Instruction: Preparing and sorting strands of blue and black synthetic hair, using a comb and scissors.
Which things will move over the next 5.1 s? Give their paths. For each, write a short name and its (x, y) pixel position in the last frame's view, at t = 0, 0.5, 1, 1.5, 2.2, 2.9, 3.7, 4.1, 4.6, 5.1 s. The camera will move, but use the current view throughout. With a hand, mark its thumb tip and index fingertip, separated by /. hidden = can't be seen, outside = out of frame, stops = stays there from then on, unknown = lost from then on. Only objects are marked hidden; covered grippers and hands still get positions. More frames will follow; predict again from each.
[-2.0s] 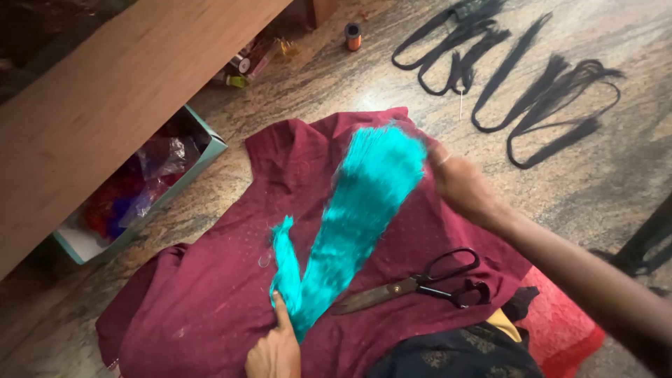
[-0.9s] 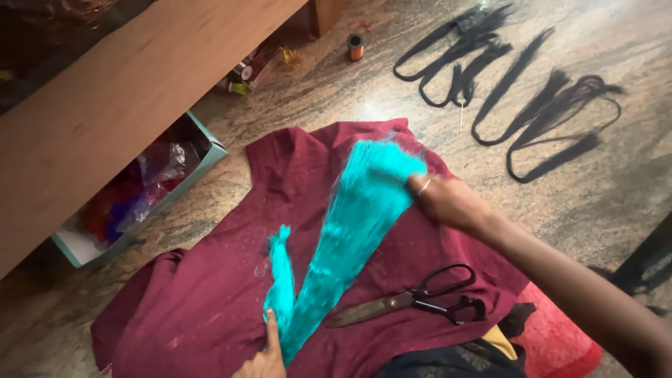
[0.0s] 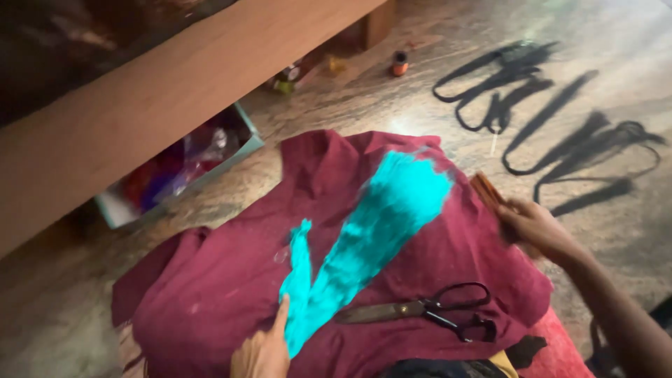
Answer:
turquoise synthetic hair bundle: (341, 271) (337, 282) (314, 237) (199, 215) (344, 251) (327, 259) (324, 264) (330, 263) stops
brown comb: (489, 194) (482, 269) (482, 269) (482, 269) (482, 269) (448, 154) (367, 226) (395, 192) (443, 186) (396, 185)
left hand: (274, 340)/(284, 295) (318, 285)/(314, 242) (344, 256)/(360, 266) (84, 191)/(102, 198) (299, 234)/(312, 240) (283, 248)/(298, 260) (287, 253)/(302, 265) (294, 255)/(311, 268) (304, 254)/(317, 269) (304, 251)/(317, 264)
right hand: (497, 210)/(496, 216) (335, 313)/(305, 271) (297, 222)/(286, 214) (229, 242)/(232, 243) (473, 219)/(489, 206) (440, 179)/(440, 175) (398, 228)/(398, 224) (426, 208)/(423, 199) (437, 210)/(444, 209) (405, 206)/(406, 203)

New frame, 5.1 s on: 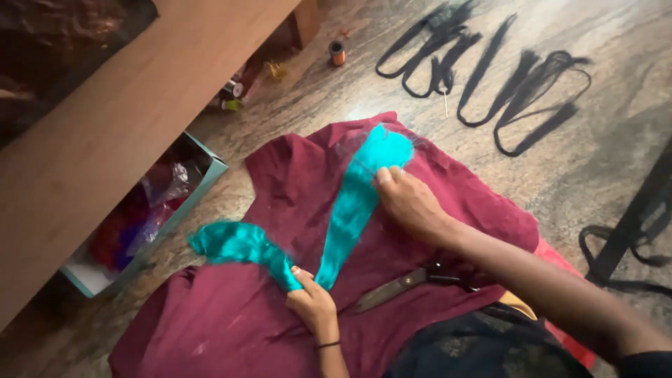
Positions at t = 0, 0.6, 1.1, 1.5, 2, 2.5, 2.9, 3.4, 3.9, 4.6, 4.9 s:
brown comb: (365, 176) (383, 146) (390, 139) (389, 142) (355, 208) (315, 250) (356, 191) (375, 176) (367, 172) (387, 141) (371, 163)
left hand: (295, 268)/(312, 277) (300, 267)/(319, 279) (305, 269)/(321, 284) (308, 270)/(319, 291) (310, 268)/(320, 289) (314, 268)/(321, 289) (322, 272)/(325, 289) (319, 274)/(324, 290) (322, 277)/(324, 291) (324, 275)/(324, 284) (325, 276)/(324, 283)
right hand: (381, 194)/(382, 192) (397, 171)/(399, 170) (404, 165)/(407, 163) (400, 162)/(406, 162) (393, 199)/(387, 194) (362, 238)/(359, 233) (378, 197)/(377, 188) (395, 194)/(397, 186) (402, 176)/(391, 166) (412, 156)/(406, 145) (408, 156)/(402, 149)

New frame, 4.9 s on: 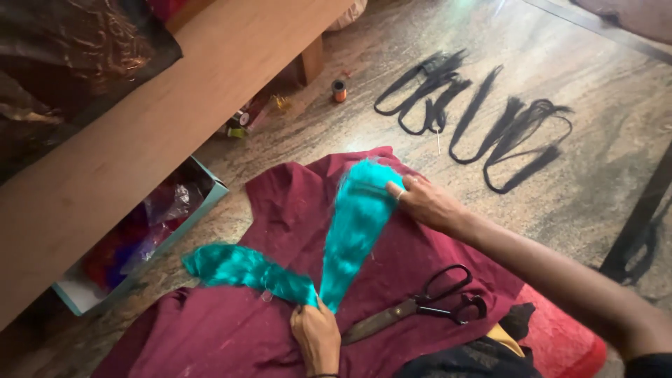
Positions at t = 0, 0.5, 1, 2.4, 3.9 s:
brown comb: (371, 189) (368, 184) (416, 150) (399, 171) (370, 163)
right hand: (405, 183)/(400, 176) (393, 186)/(391, 176) (428, 172)/(427, 173) (419, 186)/(415, 181) (394, 183)/(381, 168)

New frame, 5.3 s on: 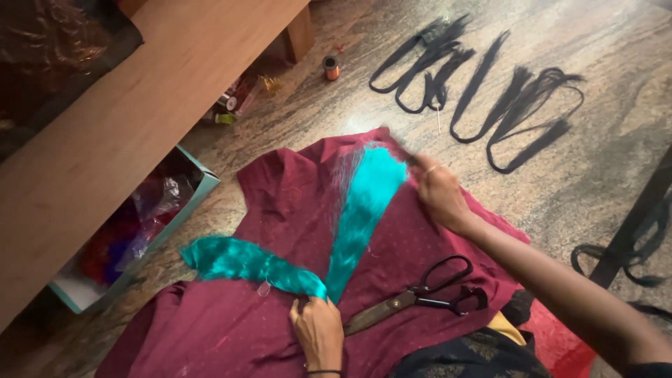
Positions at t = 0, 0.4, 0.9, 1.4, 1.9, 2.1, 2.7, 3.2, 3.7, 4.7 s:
turquoise synthetic hair bundle: (338, 281) (336, 282) (334, 286) (323, 291) (262, 281) (231, 253) (112, 330) (129, 375) (130, 357) (111, 337)
brown comb: (402, 150) (374, 189) (409, 146) (448, 152) (453, 227) (462, 280) stops
left hand: (327, 296)/(320, 300) (324, 305)/(317, 307) (321, 304)/(316, 309) (289, 290)/(298, 310) (172, 293)/(212, 288) (148, 251)/(183, 205) (17, 279)/(120, 186) outside/(101, 219) outside/(88, 197) outside/(44, 214)
right hand: (416, 173)/(411, 163) (416, 184)/(406, 176) (427, 164)/(425, 154) (458, 172)/(459, 163) (431, 188)/(440, 195) (353, 197)/(342, 185) (195, 282)/(181, 255) (181, 352)/(152, 313) (140, 313)/(114, 279) (191, 257)/(181, 254)

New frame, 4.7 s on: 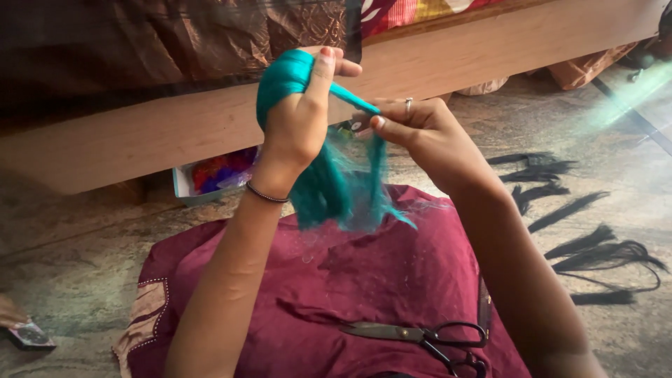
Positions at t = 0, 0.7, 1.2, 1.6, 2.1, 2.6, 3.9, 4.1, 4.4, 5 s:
turquoise synthetic hair bundle: (310, 136) (311, 144) (323, 150) (312, 157) (297, 159) (292, 175) (318, 176) (309, 182) (289, 174) (245, 181)
left hand: (323, 49)/(342, 56) (325, 57)/(328, 45) (328, 53)/(356, 88) (313, 54)/(343, 100) (259, 43)/(286, 74) (263, 52)/(288, 86) (347, 97)/(365, 103) (276, 82)/(306, 90) (234, 64)/(267, 84) (193, 90)/(225, 100)
right hand: (373, 124)/(360, 125) (354, 128)/(341, 115) (379, 244)/(348, 226) (372, 298)/(334, 267) (364, 308)/(331, 283) (397, 307)/(387, 301) (349, 160)/(335, 153) (346, 173)/(333, 178) (371, 205)/(363, 209) (426, 260)/(419, 263)

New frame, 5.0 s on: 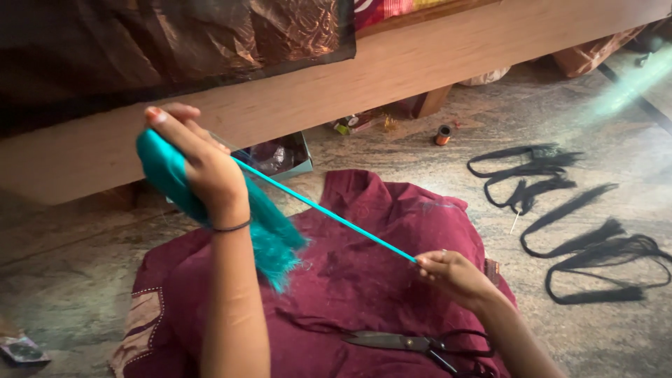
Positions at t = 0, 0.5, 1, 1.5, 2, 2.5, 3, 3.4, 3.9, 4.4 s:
turquoise synthetic hair bundle: (226, 200) (288, 199) (309, 200) (300, 201) (303, 202) (299, 206) (289, 208) (281, 197) (282, 199) (283, 206)
left hand: (153, 113)/(193, 118) (294, 126)/(311, 140) (283, 120)/(314, 137) (287, 119)/(294, 114) (278, 121)/(296, 115) (269, 122)/(281, 112) (264, 124)/(289, 124) (235, 118)/(274, 140) (260, 139)/(300, 141) (248, 145)/(286, 144)
right hand: (423, 262)/(416, 265) (373, 194)/(363, 180) (339, 191)/(334, 188) (345, 185)/(341, 183) (342, 184)/(341, 187) (339, 182)/(326, 165) (345, 179)/(343, 191) (411, 299)/(404, 282) (395, 194)/(391, 182) (312, 212)/(303, 213)

